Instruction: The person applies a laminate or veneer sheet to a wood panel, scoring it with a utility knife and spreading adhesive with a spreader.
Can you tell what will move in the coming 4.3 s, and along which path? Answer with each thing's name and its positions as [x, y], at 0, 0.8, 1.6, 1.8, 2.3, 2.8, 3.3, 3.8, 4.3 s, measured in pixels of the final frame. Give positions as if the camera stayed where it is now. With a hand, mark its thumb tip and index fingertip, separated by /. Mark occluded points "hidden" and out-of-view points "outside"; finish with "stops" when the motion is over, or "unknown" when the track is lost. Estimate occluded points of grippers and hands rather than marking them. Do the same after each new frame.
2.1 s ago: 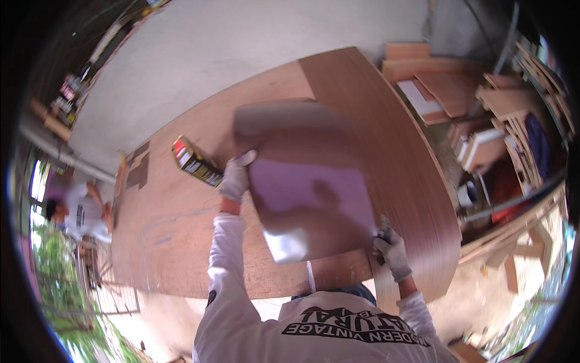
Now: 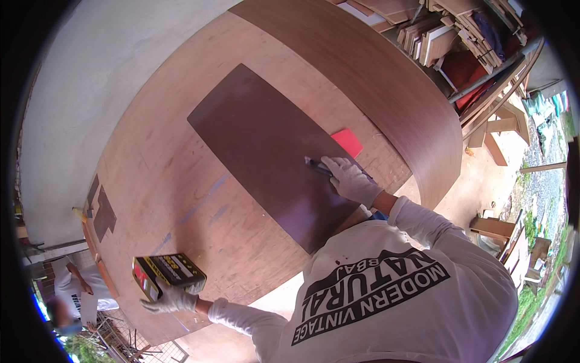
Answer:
long wood-grain laminate sheet: [381, 77] [381, 77] [398, 73] [395, 54] outside outside [200, 99] [215, 127] [265, 104]
black and yellow adhesive can: [169, 276] hidden [183, 296] stops
black and silver utility knife: [319, 167] [363, 134] [365, 152] stops
left hand: [155, 278]/[141, 300] [234, 198]/[212, 198] [374, 119]/[355, 122] [339, 82]/[331, 60] outside unknown
right hand: [334, 179]/[326, 158] [369, 154]/[372, 138] [417, 179]/[422, 157] [458, 159]/[454, 135] [540, 84]/[538, 62] unknown

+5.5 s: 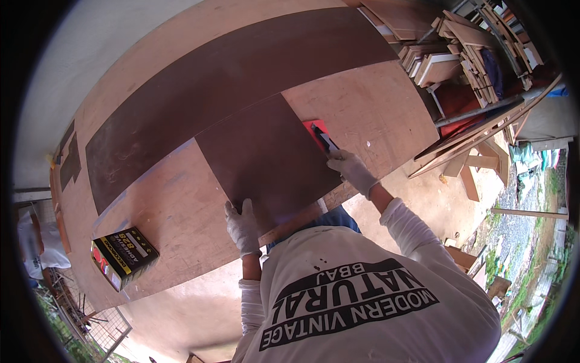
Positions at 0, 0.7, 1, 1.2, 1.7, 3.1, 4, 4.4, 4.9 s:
short dark brown laminate sheet: [267, 163] [257, 173] [176, 78] [143, 68] [265, 42] [227, 72] stops
black and silver utility knife: [325, 142] [325, 142] [325, 142] [325, 142] [325, 142] [323, 148] [307, 39] [323, 43] [323, 43]
left hand: [250, 202]/[229, 203] [186, 167]/[214, 159] [160, 177]/[190, 166] [128, 208]/[151, 173] [261, 64]/[265, 59] [313, 149]/[295, 149] [308, 170]/[288, 171] [301, 199]/[280, 202] [194, 216]/[175, 218]
right hand: [330, 163]/[334, 154] [370, 141]/[358, 170] unknown

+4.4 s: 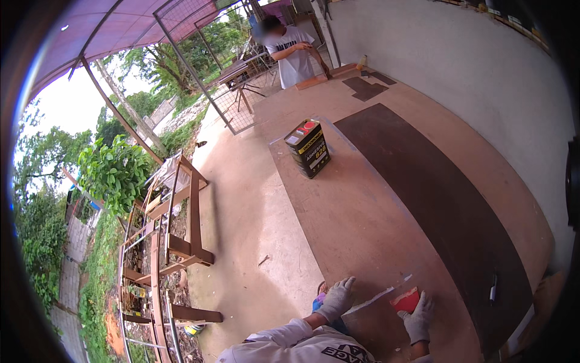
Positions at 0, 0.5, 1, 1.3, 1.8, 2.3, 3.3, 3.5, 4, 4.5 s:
red plastic spreader: [406, 300] hidden hidden hidden [406, 301] [395, 298] [316, 140] [308, 116] [300, 118] [300, 118]
left hand: [355, 294]/[354, 277] [347, 208]/[345, 192] [307, 223]/[305, 211] [291, 252]/[289, 239] [266, 286]/[264, 274] [259, 261]/[258, 252] [264, 206]/[265, 200] [250, 208]/[249, 205] [226, 185]/[228, 184] unknown
right hand: [399, 316]/[423, 293] [394, 310]/[420, 285] [383, 295]/[403, 263] [390, 307]/[410, 276] [413, 300]/[428, 286] [399, 310]/[402, 304] [322, 147]/[323, 147] [311, 117]/[316, 117] [294, 107]/[304, 105] [164, 119]/[163, 110]

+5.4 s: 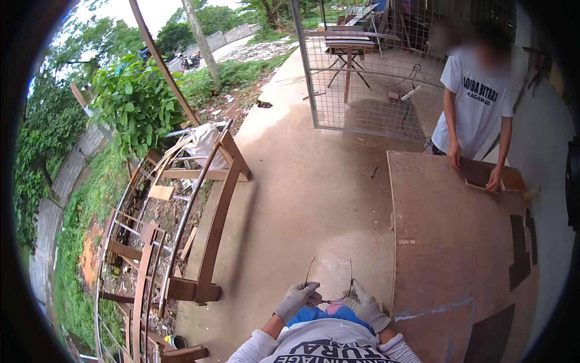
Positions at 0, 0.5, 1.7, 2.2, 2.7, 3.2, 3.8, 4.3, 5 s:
thin-framed eyeglasses: [330, 298] [308, 234] [268, 96] [250, 84] [263, 69] [290, 79] [300, 79] [290, 67] hidden
left hand: [314, 285]/[317, 288] [296, 226]/[301, 233] [269, 92]/[264, 97] [248, 82]/[248, 86] [263, 65]/[263, 69] [269, 73]/[270, 74] [258, 79]/[258, 80] [266, 61]/[266, 64] [254, 68]/[253, 71]
right hand: [342, 301]/[346, 284] [317, 233]/[318, 215] [274, 94]/[271, 96] [251, 83]/[251, 82] [261, 70]/[264, 69] [287, 80]/[291, 79] [293, 80]/[298, 81] [287, 68]/[288, 69] [281, 67]/[282, 70]

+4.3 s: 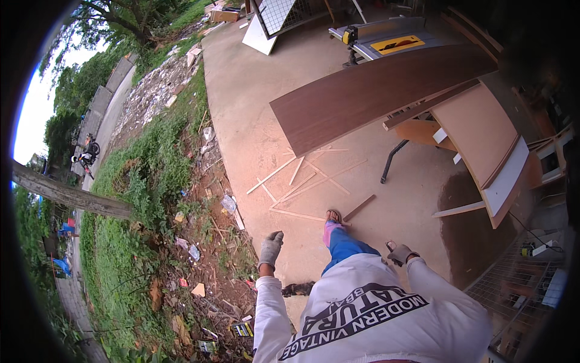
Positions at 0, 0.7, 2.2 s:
thin-framed eyeglasses: [391, 245] hidden [309, 58]
left hand: [284, 235]/[284, 235] [240, 237]/[244, 244] [251, 62]/[250, 65]
right hand: [391, 259]/[394, 259] [307, 196]/[314, 203] [301, 60]/[302, 63]

